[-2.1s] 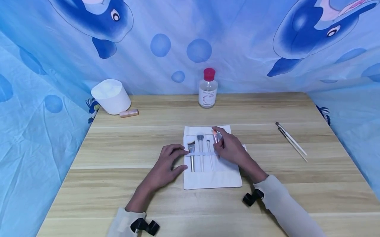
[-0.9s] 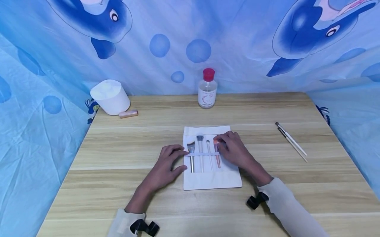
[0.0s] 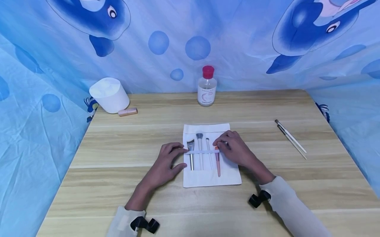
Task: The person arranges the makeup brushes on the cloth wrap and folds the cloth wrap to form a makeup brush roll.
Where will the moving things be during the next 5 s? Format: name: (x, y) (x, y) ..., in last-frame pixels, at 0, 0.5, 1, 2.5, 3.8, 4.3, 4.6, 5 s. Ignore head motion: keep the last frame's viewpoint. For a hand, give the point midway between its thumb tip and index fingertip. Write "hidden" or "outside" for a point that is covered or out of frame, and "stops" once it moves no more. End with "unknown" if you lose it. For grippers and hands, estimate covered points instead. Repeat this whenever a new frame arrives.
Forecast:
small pink makeup brush: (218, 161) (217, 161) (218, 163) (217, 153) (219, 160) stops
thin makeup brush with dark ferrule: (292, 142) (292, 142) (292, 142) (292, 142) (292, 142) (292, 142) (292, 142) (283, 131)
white makeup brush with brown bristles: (291, 136) (291, 136) (291, 136) (291, 136) (291, 136) (291, 136) (291, 136) (285, 125)
right hand: (214, 146) (214, 147) (215, 173) (214, 158) (215, 151) (259, 128) (279, 133) (282, 134)

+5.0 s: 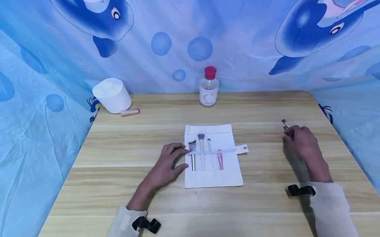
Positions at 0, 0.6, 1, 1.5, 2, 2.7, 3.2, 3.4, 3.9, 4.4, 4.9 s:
thin makeup brush with dark ferrule: (286, 132) (287, 141) (285, 140) (294, 133) (289, 125) (263, 121) (241, 124) (235, 126) (223, 128) (224, 138) (226, 147)
white makeup brush with brown bristles: (288, 126) (303, 127) (315, 133) stops
right hand: (285, 136) (285, 136) (285, 141) (293, 133) (288, 123) (262, 112) (241, 113) (234, 115) (221, 118) (221, 127) (222, 134)

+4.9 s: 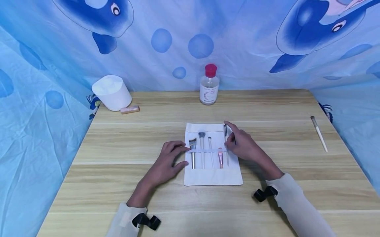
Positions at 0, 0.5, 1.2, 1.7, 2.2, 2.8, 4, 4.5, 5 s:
thin makeup brush with dark ferrule: (227, 145) (226, 148) (226, 153) stops
white makeup brush with brown bristles: (319, 134) (319, 134) (319, 134) (319, 134) (319, 134) (319, 131) (308, 130) (282, 126) (251, 125)
right hand: (222, 133) (223, 137) (223, 138) (226, 137) (262, 120) (320, 122) (308, 129) (281, 121) (249, 123)

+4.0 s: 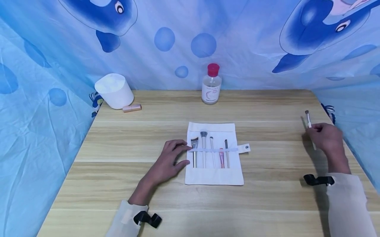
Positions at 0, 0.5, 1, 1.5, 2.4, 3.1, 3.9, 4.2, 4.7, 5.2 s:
white cloth brush wrap: (213, 155) (213, 155) (213, 155) (213, 155) (213, 155) (213, 155) (213, 155) (212, 155) (206, 149) (207, 144)
small pink makeup brush: (222, 158) (222, 158) (222, 158) (222, 158) (222, 158) (222, 158) (222, 158) (221, 158) (216, 148) (217, 141)
thin makeup brush with dark ferrule: (227, 155) (227, 155) (227, 155) (227, 155) (227, 155) (227, 155) (227, 155) (227, 154) (217, 141) (216, 135)
white makeup brush with brown bristles: (311, 130) (284, 123) (253, 122) (237, 124) (233, 139) (234, 148) (233, 153) (232, 151) (222, 137) (221, 132)
right hand: (311, 129) (284, 121) (251, 122) (235, 125) (230, 130) (231, 137) (230, 138) (233, 138) (223, 150) (214, 172)

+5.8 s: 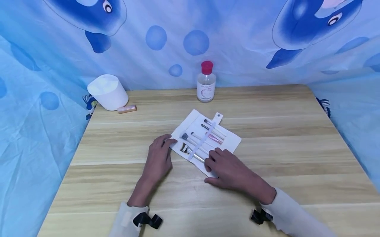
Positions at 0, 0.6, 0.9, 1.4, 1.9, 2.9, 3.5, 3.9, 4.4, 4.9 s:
small pink makeup brush: (214, 138) (214, 128) (214, 128) (212, 130) (212, 129) (211, 130) (210, 133) stops
thin makeup brush with dark ferrule: (213, 132) (210, 123) (209, 124) (208, 126) (207, 125) (207, 126) (205, 130) stops
white makeup brush with brown bristles: (216, 128) (209, 119) (208, 119) (207, 120) (207, 120) (206, 121) (203, 125) stops
left hand: (168, 146) (181, 154) (181, 154) (181, 153) (183, 152) (185, 152) (185, 152) (185, 151) (193, 155) (190, 154)
right hand: (206, 177) (231, 157) (231, 155) (229, 148) (228, 151) (223, 151) (221, 153) stops

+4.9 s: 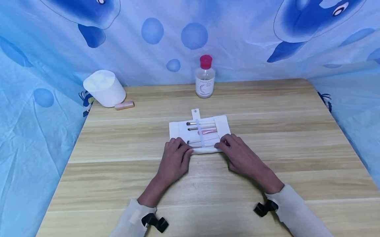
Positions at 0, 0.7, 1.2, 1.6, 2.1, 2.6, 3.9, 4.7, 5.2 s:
left hand: (189, 152) (186, 148) (189, 150) (188, 148) (188, 146) (187, 142) (186, 141) stops
right hand: (219, 150) (217, 150) (216, 149) (216, 148) (216, 146) (216, 143) (212, 139) stops

